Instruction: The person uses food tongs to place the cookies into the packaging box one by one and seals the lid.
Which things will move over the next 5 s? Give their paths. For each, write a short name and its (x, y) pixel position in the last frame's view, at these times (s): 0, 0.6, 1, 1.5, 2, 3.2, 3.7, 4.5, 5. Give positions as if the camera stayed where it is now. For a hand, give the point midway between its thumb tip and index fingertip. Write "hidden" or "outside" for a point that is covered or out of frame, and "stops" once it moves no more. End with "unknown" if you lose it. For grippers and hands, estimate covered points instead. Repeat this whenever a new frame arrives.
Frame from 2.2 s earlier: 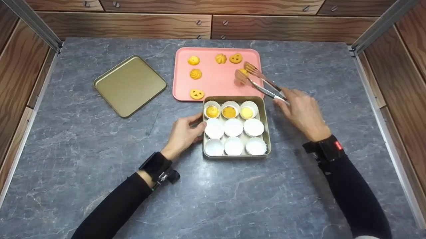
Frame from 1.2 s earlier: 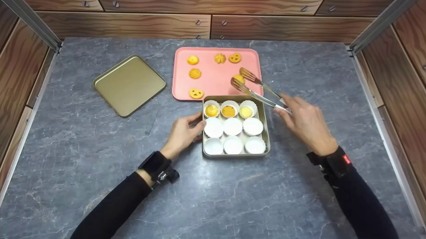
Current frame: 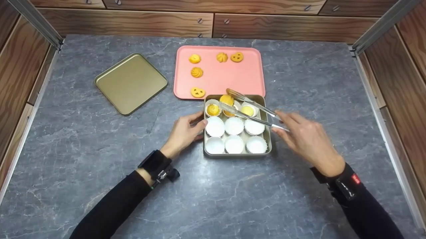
metal food tongs: (260, 116) (259, 122) (257, 126) (254, 129) (253, 129) (264, 107) (266, 91) (259, 75) (261, 66)
round ridged golden cookie: (227, 101) (223, 111) (220, 118) (216, 123) (215, 124) (214, 128) stops
right hand: (279, 125) (276, 129) (273, 132) (269, 135) (267, 135) (278, 117) (280, 101) (274, 85) (275, 81)

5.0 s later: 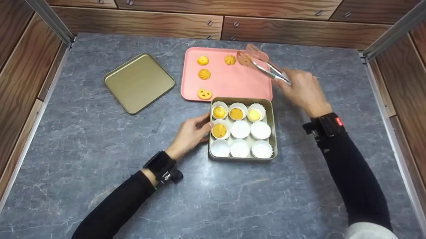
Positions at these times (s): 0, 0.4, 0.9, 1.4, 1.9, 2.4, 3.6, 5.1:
metal food tongs: (270, 70) (269, 68) (268, 70) (267, 71) (270, 73) (274, 81) (280, 101) (278, 133)
chocolate chip cookie: (244, 60) (244, 60) (246, 59) (247, 59) (251, 59) (253, 66) (249, 81) (239, 123)
right hand: (283, 86) (282, 84) (280, 85) (278, 84) (280, 87) (286, 93) (296, 113) (293, 141)

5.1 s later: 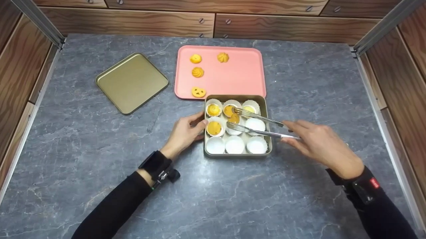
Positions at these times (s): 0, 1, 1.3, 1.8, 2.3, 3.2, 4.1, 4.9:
metal food tongs: (272, 128) (272, 131) (273, 119) (270, 93) (261, 78) (254, 69) (245, 67) (251, 67)
chocolate chip cookie: (234, 119) (235, 125) stops
right hand: (287, 135) (287, 136) (288, 128) (284, 104) (272, 88) (265, 84) (256, 80) (261, 81)

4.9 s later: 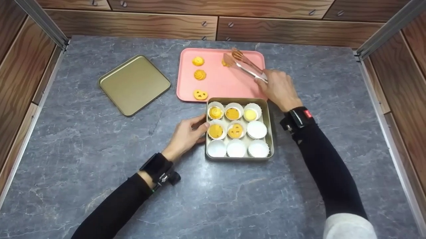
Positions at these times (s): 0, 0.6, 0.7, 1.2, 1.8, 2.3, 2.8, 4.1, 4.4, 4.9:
metal food tongs: (253, 70) (255, 75) (257, 76) (263, 79) (261, 87) (259, 81) (258, 81) (278, 98) (285, 107) (292, 125)
star-swirl golden cookie: (227, 62) (233, 63) (235, 65) (231, 70) (231, 70) (231, 70) (232, 71) (248, 85) (252, 93) (255, 109)
right hand: (263, 85) (265, 88) (266, 89) (273, 91) (272, 100) (269, 94) (268, 94) (290, 109) (297, 118) (306, 135)

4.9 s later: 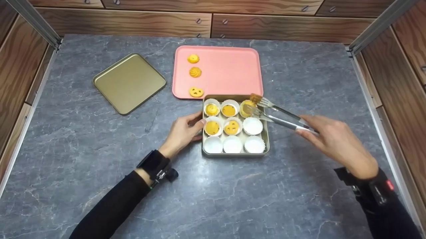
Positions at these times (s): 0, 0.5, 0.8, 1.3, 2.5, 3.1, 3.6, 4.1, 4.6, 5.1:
metal food tongs: (287, 119) (292, 131) (290, 132) (285, 131) (249, 89) (231, 85) (230, 86) (233, 85) (233, 86) (237, 84)
star-swirl golden cookie: (250, 105) (253, 121) (253, 123) (249, 125) stops
chocolate chip cookie: (196, 92) (196, 92) (196, 92) (196, 92) (196, 92) (196, 92) (196, 92) (200, 90) (200, 90) (207, 85)
right hand: (301, 129) (306, 139) (304, 138) (298, 138) (260, 99) (240, 94) (237, 94) (245, 94) (243, 94) (249, 92)

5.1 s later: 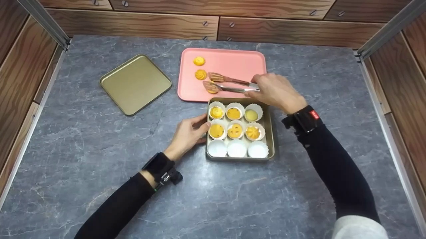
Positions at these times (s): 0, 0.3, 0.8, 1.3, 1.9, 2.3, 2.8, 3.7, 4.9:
metal food tongs: (242, 87) (245, 88) (248, 89) (253, 89) (257, 91) (256, 89) (259, 87) (269, 116) (258, 146)
chocolate chip cookie: (212, 88) (213, 89) (216, 86) (222, 88) (223, 87) (224, 82) (225, 80) (226, 107) (216, 146)
right hand: (254, 96) (255, 98) (258, 98) (264, 99) (268, 101) (271, 100) (274, 101) (287, 128) (281, 157)

